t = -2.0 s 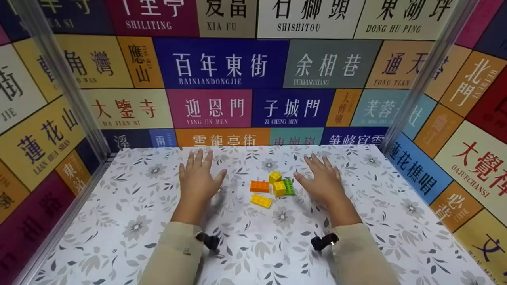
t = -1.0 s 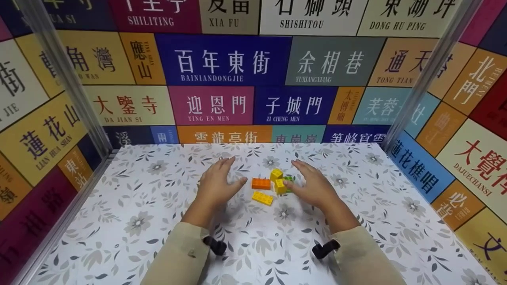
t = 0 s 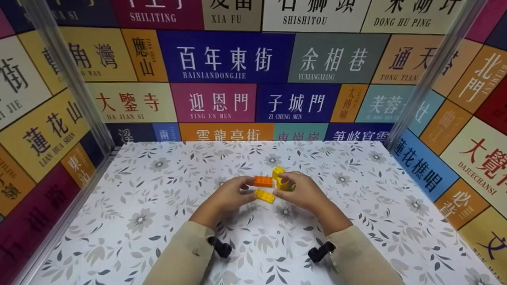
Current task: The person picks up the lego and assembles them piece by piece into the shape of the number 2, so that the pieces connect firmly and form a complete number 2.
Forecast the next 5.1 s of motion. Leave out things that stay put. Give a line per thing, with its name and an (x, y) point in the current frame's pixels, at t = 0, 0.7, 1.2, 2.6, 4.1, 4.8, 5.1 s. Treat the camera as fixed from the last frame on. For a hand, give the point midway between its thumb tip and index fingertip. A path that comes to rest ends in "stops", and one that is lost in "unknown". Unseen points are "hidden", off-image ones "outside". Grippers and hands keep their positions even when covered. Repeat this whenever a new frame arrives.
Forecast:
left hand: (261, 184) (262, 190) (262, 193) (259, 199) stops
right hand: (280, 180) (277, 194) (276, 197) (273, 199) (287, 174) stops

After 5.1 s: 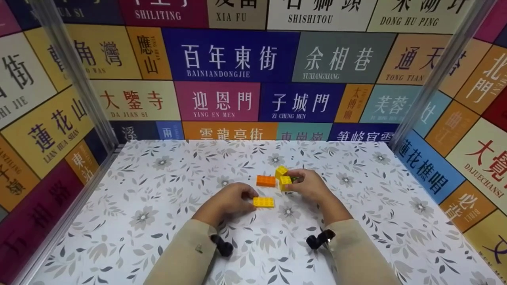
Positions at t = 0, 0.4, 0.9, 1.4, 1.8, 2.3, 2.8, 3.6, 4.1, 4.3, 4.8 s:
yellow square lego brick: (285, 183) (285, 183) (283, 182) (276, 181) (269, 184) (262, 190) (259, 194) stops
right hand: (290, 176) (290, 177) (289, 175) (281, 175) (274, 179) (267, 185) stops

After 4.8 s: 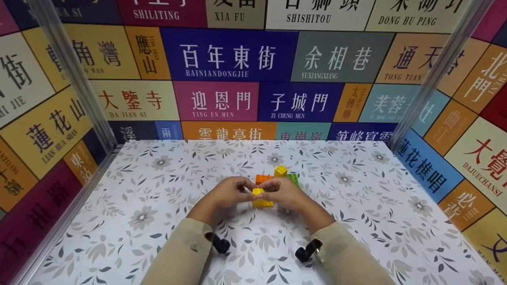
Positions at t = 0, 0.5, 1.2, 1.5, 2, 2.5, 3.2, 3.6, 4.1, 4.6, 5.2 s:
right hand: (263, 188) (264, 188) (271, 179) (276, 176) (276, 176) (276, 176) (279, 174) (281, 174) (280, 172) (277, 176) (276, 182)

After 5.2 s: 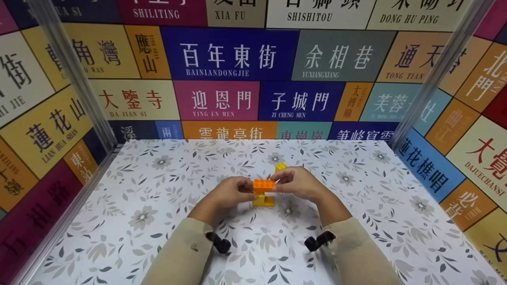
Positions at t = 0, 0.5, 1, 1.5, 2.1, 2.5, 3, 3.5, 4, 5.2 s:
right hand: (277, 181) (276, 183) (278, 184) (277, 183) (278, 184) (278, 185) (279, 180) (290, 165) stops

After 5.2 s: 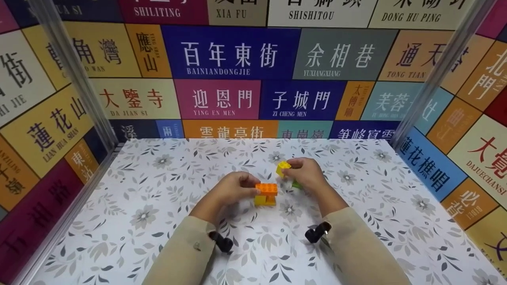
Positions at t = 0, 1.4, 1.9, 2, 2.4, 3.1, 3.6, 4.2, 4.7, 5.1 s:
yellow square lego brick: (283, 169) (274, 179) (273, 181) stops
right hand: (289, 164) (280, 171) (278, 173) (278, 173) (279, 172) (278, 174) (279, 176) (279, 176) (278, 176) (286, 168)

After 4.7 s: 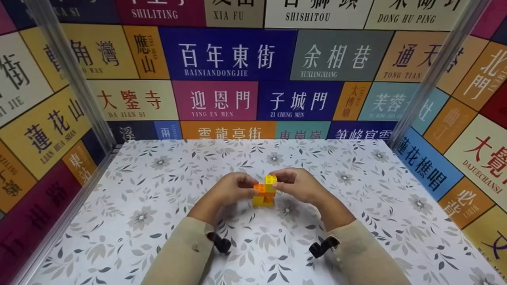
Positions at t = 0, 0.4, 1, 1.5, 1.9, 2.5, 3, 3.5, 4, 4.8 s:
flat green lego plate: hidden hidden (295, 182) (295, 180) (294, 179) (294, 177) (294, 177) (294, 176) (290, 170) (276, 167)
right hand: (276, 176) (284, 169) (300, 167) (303, 170) (300, 173) (300, 176) (300, 176) (301, 175) (299, 169) (285, 166)

